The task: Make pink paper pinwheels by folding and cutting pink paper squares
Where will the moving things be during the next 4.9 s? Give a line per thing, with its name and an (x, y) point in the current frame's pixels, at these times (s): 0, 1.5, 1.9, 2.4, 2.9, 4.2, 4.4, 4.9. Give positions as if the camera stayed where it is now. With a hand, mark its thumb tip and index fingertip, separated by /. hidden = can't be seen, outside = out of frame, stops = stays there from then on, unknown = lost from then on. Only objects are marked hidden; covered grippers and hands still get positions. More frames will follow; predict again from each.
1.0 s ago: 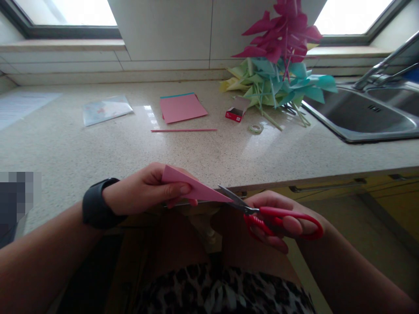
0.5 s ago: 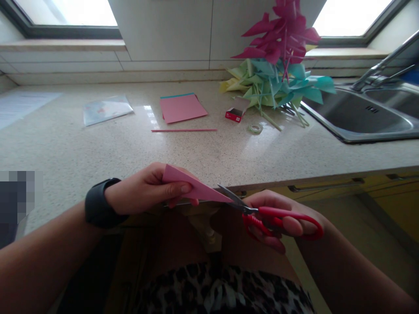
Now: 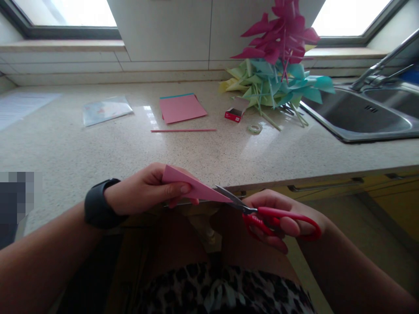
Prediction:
folded pink paper: (192, 187) (194, 189) (195, 189) (195, 189) (196, 190) (199, 192) stops
red-handled scissors: (263, 215) (261, 217) (262, 217) (260, 217) (257, 215) (249, 212) (250, 213) (245, 213)
left hand: (192, 190)/(198, 202) (194, 194)/(201, 204) (195, 194)/(202, 203) (195, 195)/(202, 205) (197, 195)/(203, 206) (200, 198)/(207, 209) (201, 199)/(207, 208) (201, 200)/(207, 212)
right hand: (288, 225)/(256, 234) (289, 232)/(259, 237) (287, 232)/(260, 237) (287, 234)/(259, 234) (277, 230)/(259, 234) (267, 229)/(243, 231) (268, 234)/(249, 231) (260, 230)/(243, 228)

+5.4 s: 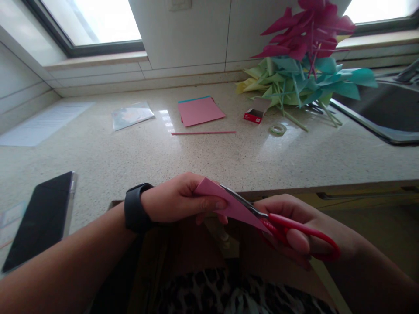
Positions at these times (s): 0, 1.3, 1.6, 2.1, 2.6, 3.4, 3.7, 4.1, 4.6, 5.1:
folded pink paper: (226, 201) (224, 182) (227, 178) (230, 183) (220, 185) (222, 194) (229, 200) (241, 195) (234, 203) (214, 173)
red-handled scissors: (276, 222) (290, 225) (311, 181) (290, 167) (298, 166) (288, 187) (280, 186) (289, 177) (268, 177) (314, 180)
left hand: (230, 207)/(236, 220) (227, 195)/(247, 179) (228, 197)/(253, 172) (231, 217)/(237, 157) (223, 190)/(227, 171) (226, 191)/(211, 176) (225, 191)/(213, 187) (206, 169)/(204, 166) (237, 214)/(253, 213) (221, 181)/(231, 188)
right hand: (301, 246)/(272, 240) (318, 266)/(291, 239) (298, 203)/(286, 197) (248, 181)/(260, 178) (259, 181)/(270, 180) (251, 216)/(261, 196) (248, 198)/(258, 194) (259, 191)/(269, 185) (251, 197)/(256, 186) (335, 188)/(287, 178)

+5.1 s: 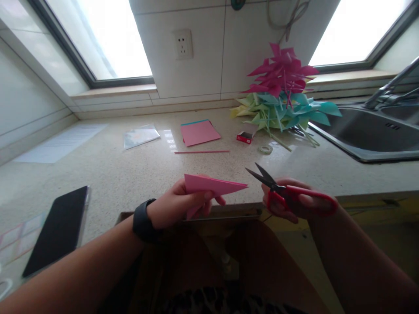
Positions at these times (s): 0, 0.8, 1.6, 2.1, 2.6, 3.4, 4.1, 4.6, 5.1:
folded pink paper: (208, 187) (203, 177) (204, 180) (204, 185) (210, 190) (209, 191) (210, 191) (215, 194) (217, 195)
red-handled scissors: (285, 193) (277, 188) (277, 189) (276, 193) (278, 197) (275, 199) (273, 200) (270, 200) (268, 200)
left hand: (213, 194)/(222, 200) (211, 183)/(213, 191) (208, 181)/(214, 196) (209, 191)/(212, 205) (212, 197)/(224, 202) (213, 198)/(228, 197) (211, 196)/(220, 206) (216, 201)/(229, 205) (219, 203)/(228, 210)
right hand: (298, 198)/(268, 191) (288, 188)/(282, 206) (286, 188)/(283, 207) (291, 194)/(277, 209) (299, 200)/(278, 213) (293, 206)/(280, 215) (286, 209)/(279, 212) (288, 213)/(276, 214) (288, 215)/(274, 213)

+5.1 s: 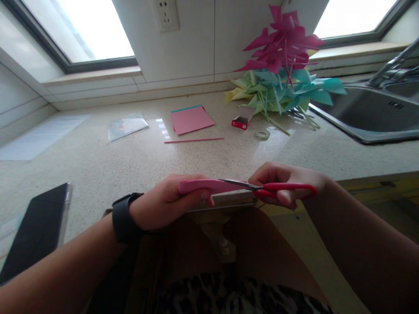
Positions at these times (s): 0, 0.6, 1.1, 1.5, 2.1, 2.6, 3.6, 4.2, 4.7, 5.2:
folded pink paper: (209, 186) (213, 188) (217, 190) (218, 192) (221, 196) (221, 195) (215, 193) (201, 184) stops
red-handled scissors: (266, 189) (264, 191) (265, 191) (263, 192) (262, 192) (261, 192) (272, 195) (292, 179) (286, 182) (285, 182)
left hand: (211, 194)/(221, 201) (213, 199)/(228, 192) (208, 198)/(235, 178) (211, 203)/(240, 181) (212, 201)/(238, 185) (213, 203)/(240, 192) (212, 206)/(234, 181) (208, 207)/(221, 175) (206, 201)/(218, 192) (203, 194)/(217, 174)
right hand: (288, 205)/(272, 202) (287, 206)/(272, 202) (290, 211)/(272, 203) (288, 215)/(271, 202) (287, 216)/(262, 209) (287, 215)/(263, 208) (311, 219)/(283, 201) (336, 196)/(288, 193) (326, 197)/(288, 196) (325, 199)/(289, 196)

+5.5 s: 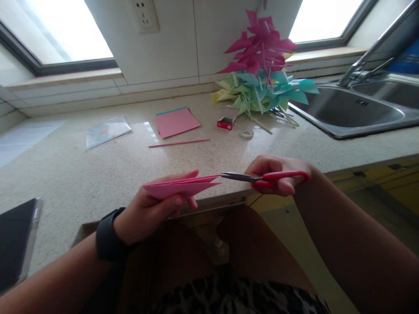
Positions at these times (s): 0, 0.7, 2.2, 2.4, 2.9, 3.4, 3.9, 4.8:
folded pink paper: (179, 187) (181, 186) (179, 183) (180, 184) (179, 182) (180, 184) (180, 186) (189, 194)
left hand: (183, 196)/(196, 174) (183, 195)/(198, 172) (178, 190)/(193, 165) (181, 190)/(195, 165) (180, 189)/(195, 165) (182, 190)/(196, 166) (182, 194)/(199, 174) (191, 207)/(208, 180)
right hand: (299, 191)/(270, 193) (297, 192)/(269, 193) (297, 189)/(269, 193) (295, 188)/(268, 192) (295, 188)/(268, 192) (294, 188)/(269, 192) (293, 195)/(268, 193) (311, 203)/(274, 197)

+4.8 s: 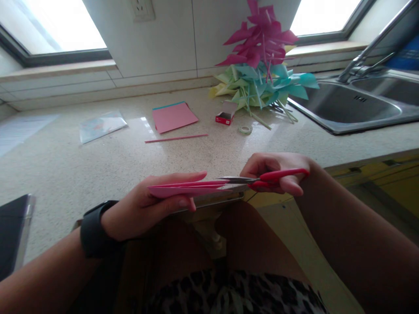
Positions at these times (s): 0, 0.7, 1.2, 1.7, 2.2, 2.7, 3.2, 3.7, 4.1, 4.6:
folded pink paper: (186, 188) (188, 189) (190, 190) (192, 191) (193, 190) (193, 193) stops
red-handled scissors: (262, 180) (258, 181) (253, 183) (248, 183) (245, 180) (240, 184) (236, 185) (235, 185) stops
left hand: (188, 202)/(206, 175) (189, 203)/(206, 176) (190, 203)/(211, 178) (194, 206)/(209, 200) (194, 204)/(201, 208) (195, 207)/(203, 211) (195, 209)/(215, 192) (195, 208)/(214, 193) (195, 208)/(215, 188) (195, 208)/(214, 187)
right hand: (311, 196)/(272, 192) (298, 201)/(269, 189) (289, 203)/(266, 187) (292, 200)/(263, 189) (279, 196)/(259, 188) (278, 195)/(257, 189) (273, 198)/(253, 188) (272, 206)/(248, 188) stops

